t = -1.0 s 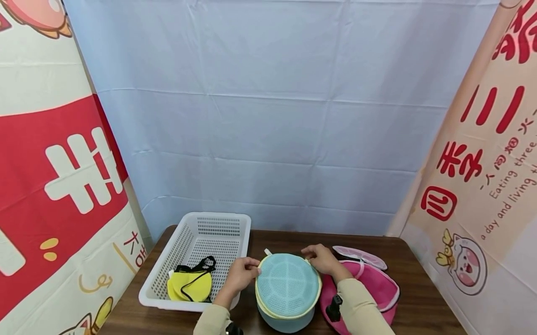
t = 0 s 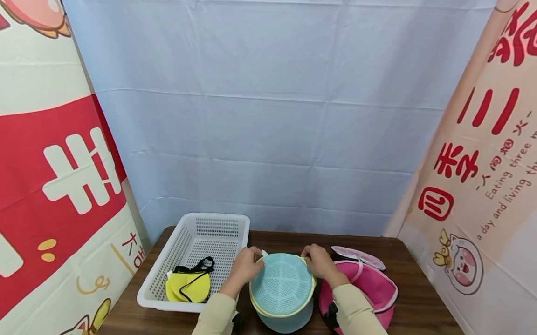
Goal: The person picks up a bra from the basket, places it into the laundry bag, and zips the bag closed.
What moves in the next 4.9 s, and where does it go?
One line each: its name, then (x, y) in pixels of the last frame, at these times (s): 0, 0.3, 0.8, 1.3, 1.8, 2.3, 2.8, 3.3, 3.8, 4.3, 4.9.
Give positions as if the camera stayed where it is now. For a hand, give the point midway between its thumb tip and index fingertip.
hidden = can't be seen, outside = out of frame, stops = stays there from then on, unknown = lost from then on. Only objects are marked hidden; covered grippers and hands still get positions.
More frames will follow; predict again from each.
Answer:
left hand: (268, 258) (276, 253) (285, 252) (284, 257) (283, 256) (274, 254) (268, 252) (265, 252) (262, 253) (268, 259) (276, 249)
right hand: (311, 259) (310, 258) (309, 258) (308, 259) (307, 259) (311, 262) (313, 265) (316, 266) (320, 268) (321, 268) (318, 261)

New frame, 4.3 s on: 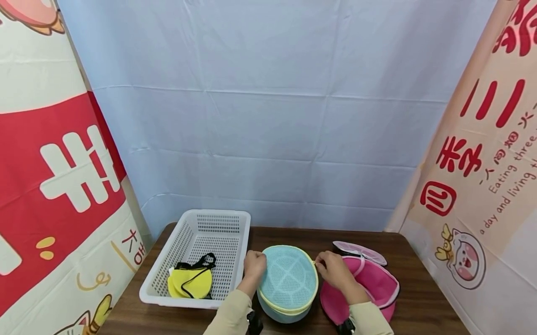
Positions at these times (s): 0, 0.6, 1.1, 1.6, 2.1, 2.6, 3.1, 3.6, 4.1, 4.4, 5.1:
left hand: (269, 256) (277, 246) (291, 241) (287, 249) (287, 250) (280, 250) (272, 249) (267, 251) (266, 253) (266, 255) (276, 244)
right hand: (322, 264) (319, 257) (318, 256) (315, 255) (315, 257) (315, 260) (319, 263) (325, 265) (329, 270) (328, 270) (326, 266)

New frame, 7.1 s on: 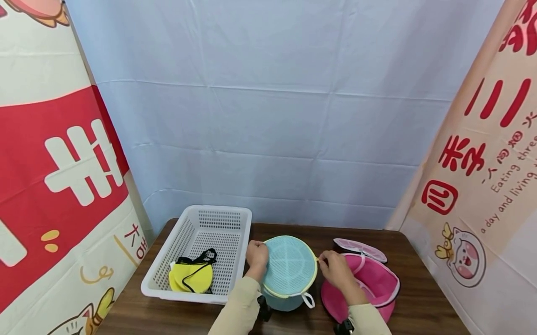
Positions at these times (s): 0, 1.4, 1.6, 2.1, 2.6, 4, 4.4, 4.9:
left hand: (268, 245) (273, 233) (277, 230) (280, 235) (277, 242) (267, 240) stops

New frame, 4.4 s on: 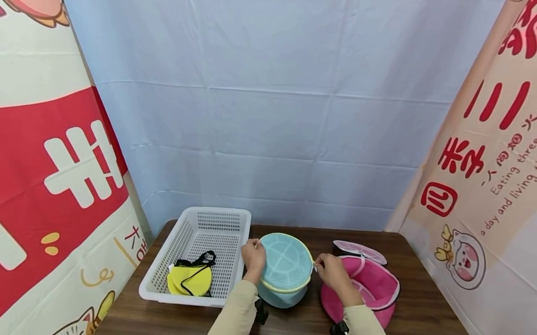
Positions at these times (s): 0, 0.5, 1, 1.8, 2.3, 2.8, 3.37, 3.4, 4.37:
left hand: (266, 241) (266, 244) (267, 246) (250, 248) (232, 252) (218, 256) (204, 263) (203, 264) (195, 271)
right hand: (322, 264) (321, 264) (318, 266) (336, 268) (349, 264) (360, 267) (370, 270) (370, 270) (384, 274)

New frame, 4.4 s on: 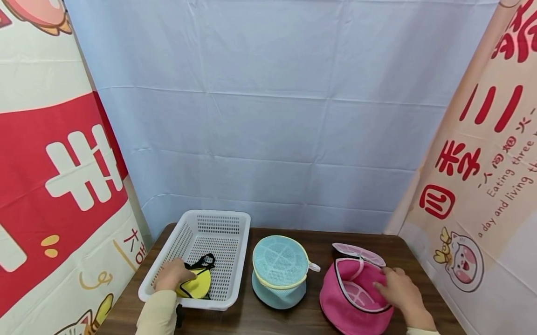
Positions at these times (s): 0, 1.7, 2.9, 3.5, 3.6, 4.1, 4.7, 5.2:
yellow bra with black straps: (194, 281) (199, 278) (204, 271) (210, 264) (212, 262) (223, 254) (235, 246) (253, 243)
left hand: (195, 274) (188, 277) (189, 266) (197, 260) (199, 259) (211, 253) (223, 244) (240, 242)

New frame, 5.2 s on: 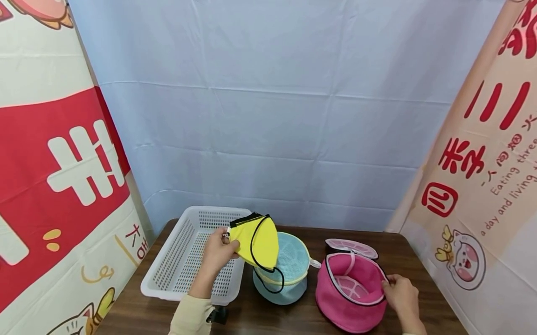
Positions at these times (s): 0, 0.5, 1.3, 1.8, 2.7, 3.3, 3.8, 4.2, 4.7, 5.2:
yellow bra with black straps: (255, 240) (272, 240) (302, 237) (321, 240) (342, 244) (339, 249) (343, 258) (347, 270) (350, 272) (352, 274)
left hand: (241, 239) (257, 234) (289, 231) (307, 235) (327, 242) (326, 248) (331, 250) (338, 254) (340, 255) (343, 263)

